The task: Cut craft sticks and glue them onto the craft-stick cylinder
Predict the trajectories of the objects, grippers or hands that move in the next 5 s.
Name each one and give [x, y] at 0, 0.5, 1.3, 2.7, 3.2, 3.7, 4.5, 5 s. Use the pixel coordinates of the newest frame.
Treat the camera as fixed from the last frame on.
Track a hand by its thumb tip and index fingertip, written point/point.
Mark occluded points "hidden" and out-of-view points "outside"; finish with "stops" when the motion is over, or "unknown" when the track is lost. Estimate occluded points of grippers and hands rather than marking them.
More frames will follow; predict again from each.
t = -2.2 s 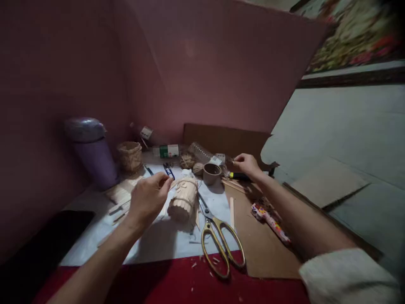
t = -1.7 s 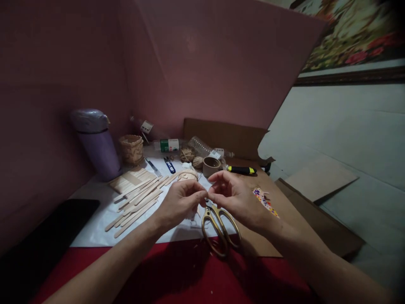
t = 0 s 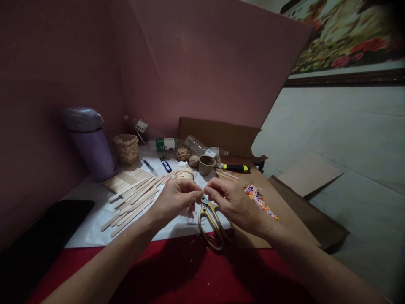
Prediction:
gold-handled scissors: [209, 215] [207, 210] [222, 211] [218, 224] [216, 227] [214, 228] [215, 225] [216, 222]
small craft stick piece: [203, 193] [177, 167] [189, 172] [198, 190] [198, 191] [198, 192] [199, 192] [201, 192]
left hand: [209, 192]/[203, 197] [180, 163]/[175, 165] [192, 172]/[187, 175] [200, 188]/[194, 191] [202, 190]/[196, 195] stops
right hand: [208, 188]/[210, 199] [220, 218]/[214, 210] [211, 221]/[219, 203] [222, 242]/[205, 224] [203, 230]/[205, 224] [198, 245]/[203, 228] [197, 231]/[203, 225] [197, 228]/[205, 223]

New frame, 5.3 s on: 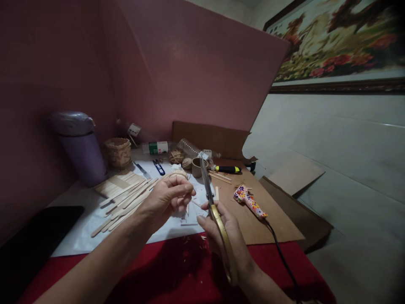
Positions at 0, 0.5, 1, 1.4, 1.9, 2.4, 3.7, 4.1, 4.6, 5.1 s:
gold-handled scissors: [214, 211] [214, 211] [210, 219] [209, 219] [209, 219] [211, 221] [210, 221] [209, 222] [206, 224] [223, 201]
left hand: [196, 186]/[189, 189] [194, 187]/[190, 184] [194, 187]/[186, 182] [193, 187]/[184, 183] [192, 180]/[188, 189] [195, 187]/[188, 196] [196, 189]/[188, 196] [195, 189]/[188, 198] [195, 189]/[188, 198] [200, 191]/[194, 198]
right hand: [196, 214]/[203, 210] [204, 208]/[201, 208] [207, 221]/[198, 221] [202, 223]/[197, 221] [206, 220]/[199, 222] [218, 216]/[195, 227] [213, 225]/[198, 227] [205, 224]/[196, 227] [197, 227]/[197, 231] [203, 203]/[210, 196]

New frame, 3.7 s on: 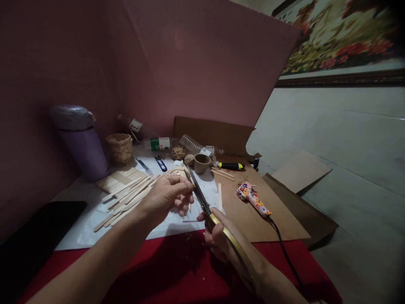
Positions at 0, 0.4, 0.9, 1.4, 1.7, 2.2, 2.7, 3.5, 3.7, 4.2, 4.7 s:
gold-handled scissors: [213, 218] [211, 219] [208, 221] [227, 198] [227, 191] [226, 191] [220, 193] [208, 212] [206, 217] [205, 218] [205, 222]
small craft stick piece: [194, 187] [193, 187] [192, 187] [199, 189] [202, 194] [202, 199] [196, 187] [190, 182] [190, 183] [191, 184] [193, 184]
left hand: [198, 185]/[190, 193] [197, 185]/[190, 194] [197, 186]/[190, 194] [202, 187]/[196, 195] [205, 190]/[201, 198] [207, 194]/[202, 201] [200, 187]/[194, 193] [193, 180]/[185, 188] [195, 182]/[185, 190] [195, 183]/[187, 189] [197, 183]/[189, 189]
right hand: [216, 222]/[200, 224] [207, 221]/[198, 223] [199, 224]/[198, 228] [205, 199]/[213, 193] [202, 192]/[213, 186] [202, 197]/[213, 184] [211, 191]/[206, 190] unknown

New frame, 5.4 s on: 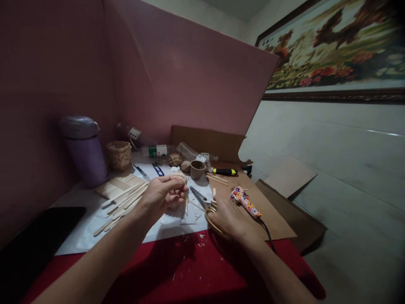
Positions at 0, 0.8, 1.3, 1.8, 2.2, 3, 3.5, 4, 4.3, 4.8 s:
gold-handled scissors: [209, 208] [200, 205] [202, 202] [210, 210] [202, 212] stops
small craft stick piece: [185, 182] [179, 176] [178, 178] [185, 180] [185, 182] [186, 184] stops
left hand: [186, 181]/[184, 183] [179, 176]/[178, 177] [179, 177]/[178, 179] [187, 180]/[183, 184] [189, 182]/[184, 187] [190, 184]/[185, 188] stops
right hand: [214, 210]/[212, 206] [192, 180]/[187, 183] [211, 211]/[207, 204] [206, 216]/[202, 212] [201, 215]/[192, 217] [196, 222]/[192, 216] [201, 217]/[190, 215] [209, 220]/[192, 216] [209, 221]/[192, 215] [206, 220]/[193, 216]

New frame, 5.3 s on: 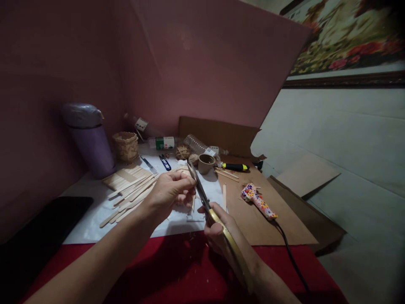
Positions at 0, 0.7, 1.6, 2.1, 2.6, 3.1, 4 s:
gold-handled scissors: [212, 215] [212, 217] [206, 204] [205, 219] stops
craft-stick cylinder: [183, 171] [183, 171] [183, 171] [181, 184] [194, 179] [200, 192] [203, 197]
small craft stick piece: [195, 182] [197, 181] [175, 166] [176, 172] [179, 166] [188, 172] [196, 182]
left hand: [200, 181]/[193, 187] [203, 182]/[195, 187] [180, 166]/[175, 168] [181, 174]/[175, 174] [182, 166]/[177, 168] [192, 173]/[187, 166] [199, 183]/[194, 182]
right hand: [203, 222]/[199, 216] [201, 220]/[200, 216] [205, 202]/[207, 205] [186, 181]/[190, 178] [187, 184]/[194, 167] [189, 196]/[200, 171] [191, 195]/[200, 174]

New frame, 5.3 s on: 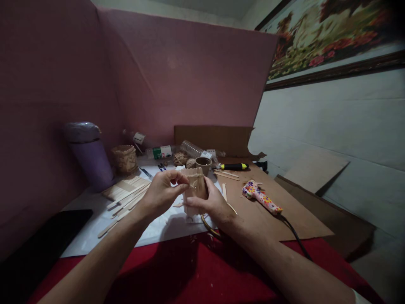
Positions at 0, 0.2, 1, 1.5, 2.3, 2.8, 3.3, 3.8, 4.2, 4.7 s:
left hand: [190, 185]/[191, 185] [188, 187]/[189, 187] [187, 173]/[180, 169] [197, 180]/[191, 172] [197, 178]/[193, 173] [199, 177]/[195, 173] [200, 178]/[194, 174] [198, 178]/[196, 174] stops
right hand: [187, 200]/[193, 177] [189, 194]/[193, 178] [193, 186]/[191, 179] [194, 182]/[190, 178] [194, 185]/[190, 179] [192, 189]/[189, 179] [194, 185]/[190, 178] [195, 184]/[190, 178] [199, 180]/[188, 176] [200, 179]/[189, 178]

